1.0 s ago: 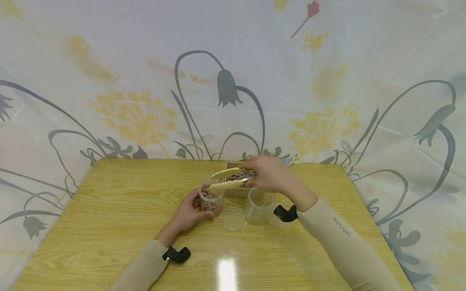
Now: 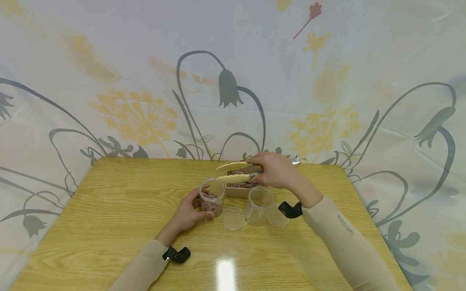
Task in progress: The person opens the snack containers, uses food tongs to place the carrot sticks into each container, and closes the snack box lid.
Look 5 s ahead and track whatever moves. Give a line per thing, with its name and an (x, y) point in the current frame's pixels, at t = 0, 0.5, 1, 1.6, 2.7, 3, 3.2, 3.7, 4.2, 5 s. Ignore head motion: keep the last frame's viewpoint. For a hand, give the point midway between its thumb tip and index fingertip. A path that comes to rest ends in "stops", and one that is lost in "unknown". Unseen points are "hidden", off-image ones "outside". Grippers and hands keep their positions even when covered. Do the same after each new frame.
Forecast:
yellow-tipped metal tongs: (249, 171) (262, 171) (260, 173) (260, 174) (259, 170) (260, 168) (261, 171) (260, 172) (264, 166) (263, 157)
bunch of purple snack sticks: hidden hidden hidden hidden hidden hidden hidden (236, 179) (237, 172) (230, 162)
right hand: (250, 171) (263, 171) (262, 173) (261, 177) (261, 171) (261, 170) (262, 172) (261, 172) (265, 169) (263, 159)

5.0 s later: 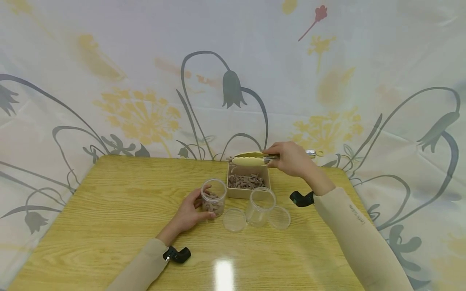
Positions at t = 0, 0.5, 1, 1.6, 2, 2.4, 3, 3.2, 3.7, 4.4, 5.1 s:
yellow-tipped metal tongs: (265, 158) (252, 168) (244, 178) (243, 179) (248, 173) (264, 169) (272, 174) (270, 174) (271, 175) (273, 171) (272, 167)
bunch of purple snack sticks: (232, 162) (216, 175) (211, 187) (210, 191) hidden hidden hidden hidden hidden hidden hidden
bunch of purple snack sticks: hidden hidden hidden hidden hidden hidden hidden hidden (247, 183) (244, 176) (241, 168)
right hand: (265, 160) (252, 169) (245, 181) (245, 181) (249, 174) (264, 169) (274, 175) (272, 177) (272, 176) (273, 173) (272, 168)

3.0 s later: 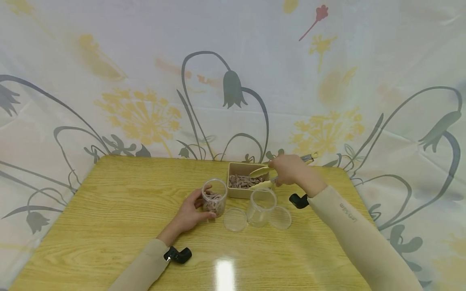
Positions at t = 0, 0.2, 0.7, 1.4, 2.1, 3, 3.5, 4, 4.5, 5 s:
yellow-tipped metal tongs: (272, 174) (271, 174) (272, 174) (274, 171) (273, 167) (264, 162) (247, 171) (244, 178) stops
bunch of purple snack sticks: hidden hidden (248, 183) (245, 176) (242, 168) (226, 165) (209, 176) (209, 183) (212, 188) (211, 191)
right hand: (274, 175) (273, 177) (273, 176) (274, 173) (272, 168) (262, 164) (248, 173) (243, 180) (245, 182) (246, 182)

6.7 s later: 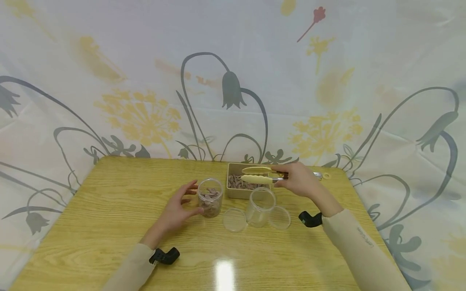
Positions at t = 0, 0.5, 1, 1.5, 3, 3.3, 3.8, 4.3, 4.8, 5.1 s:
yellow-tipped metal tongs: (275, 175) (287, 182) (287, 184) (288, 184) (278, 178) (270, 177) (264, 175) (264, 175) (268, 173) (265, 176)
left hand: (203, 194) (199, 189) (240, 202) (258, 200) (267, 204) stops
right hand: (273, 176) (284, 183) (286, 185) (286, 185) (277, 178) (270, 177) (265, 180) stops

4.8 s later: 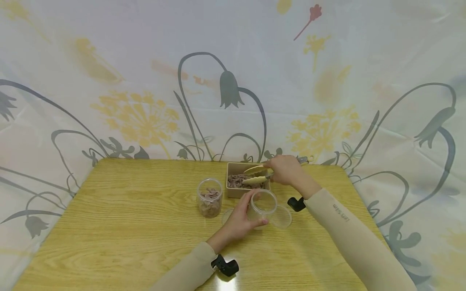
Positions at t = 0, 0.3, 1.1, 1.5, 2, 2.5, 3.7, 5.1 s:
yellow-tipped metal tongs: (267, 172) (264, 175) (270, 169) (273, 168) (279, 163) (290, 166) (300, 193) (288, 184)
bunch of purple snack sticks: hidden hidden (243, 173) (242, 168) (245, 157) (253, 161) (259, 192) (257, 197)
right hand: (268, 174) (266, 176) (268, 172) (271, 171) (276, 164) (288, 169) (298, 195) (286, 189)

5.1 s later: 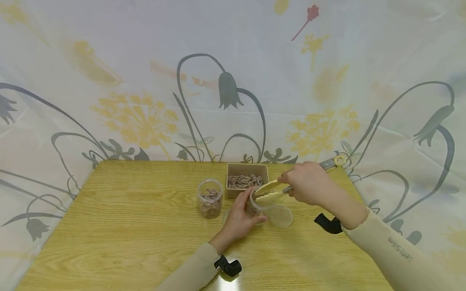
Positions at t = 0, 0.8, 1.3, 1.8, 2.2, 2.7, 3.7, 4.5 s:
yellow-tipped metal tongs: (288, 184) (297, 177) (288, 173) (276, 162) (268, 167) (272, 170) (271, 174) (278, 169)
bunch of purple snack sticks: (257, 197) (255, 210) stops
right hand: (286, 189) (292, 179) (285, 174) (274, 167) (265, 168) (271, 176) (272, 175) (275, 172)

